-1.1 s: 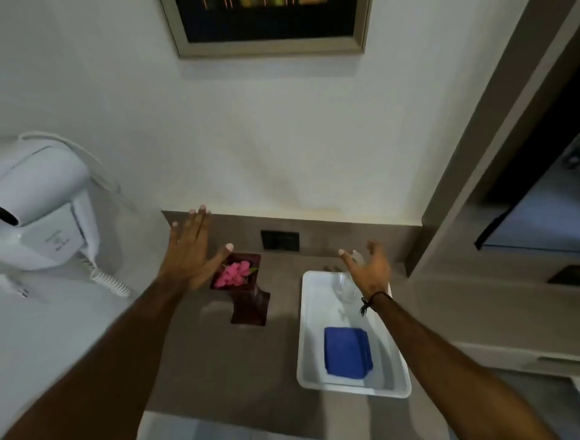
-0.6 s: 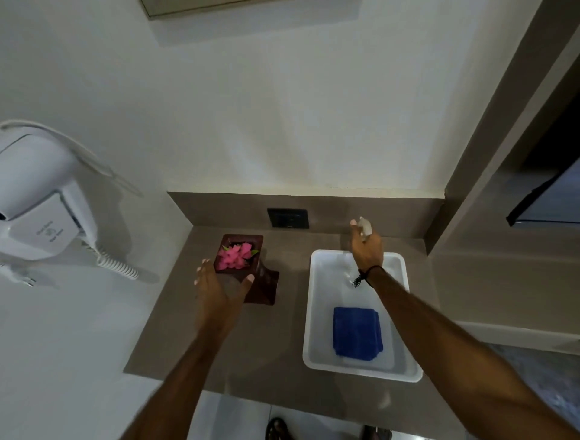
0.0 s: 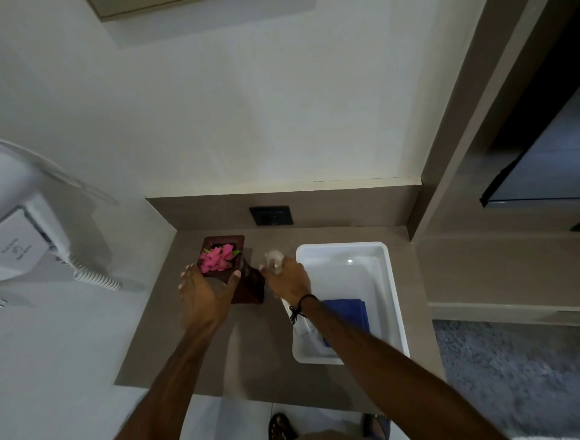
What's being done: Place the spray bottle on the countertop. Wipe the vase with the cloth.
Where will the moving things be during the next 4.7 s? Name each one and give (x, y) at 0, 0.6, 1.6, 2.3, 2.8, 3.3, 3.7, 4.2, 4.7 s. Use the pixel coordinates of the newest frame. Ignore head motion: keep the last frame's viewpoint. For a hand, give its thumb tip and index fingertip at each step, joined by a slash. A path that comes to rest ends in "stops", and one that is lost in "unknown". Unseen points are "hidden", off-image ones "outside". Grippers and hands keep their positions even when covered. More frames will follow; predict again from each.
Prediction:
clear spray bottle: (289, 296) (333, 254) (343, 253) stops
folded blue cloth: (347, 318) (347, 318) (338, 327) (252, 268) (250, 268) (262, 276) (252, 274) (251, 270) (259, 274)
right hand: (259, 264)/(270, 273) (323, 234)/(322, 244) (324, 315)/(340, 308) (248, 284)/(253, 270) (246, 279)/(254, 263) (254, 287)/(259, 273) (249, 295)/(255, 271) (250, 280)/(255, 265) (257, 286)/(258, 278)

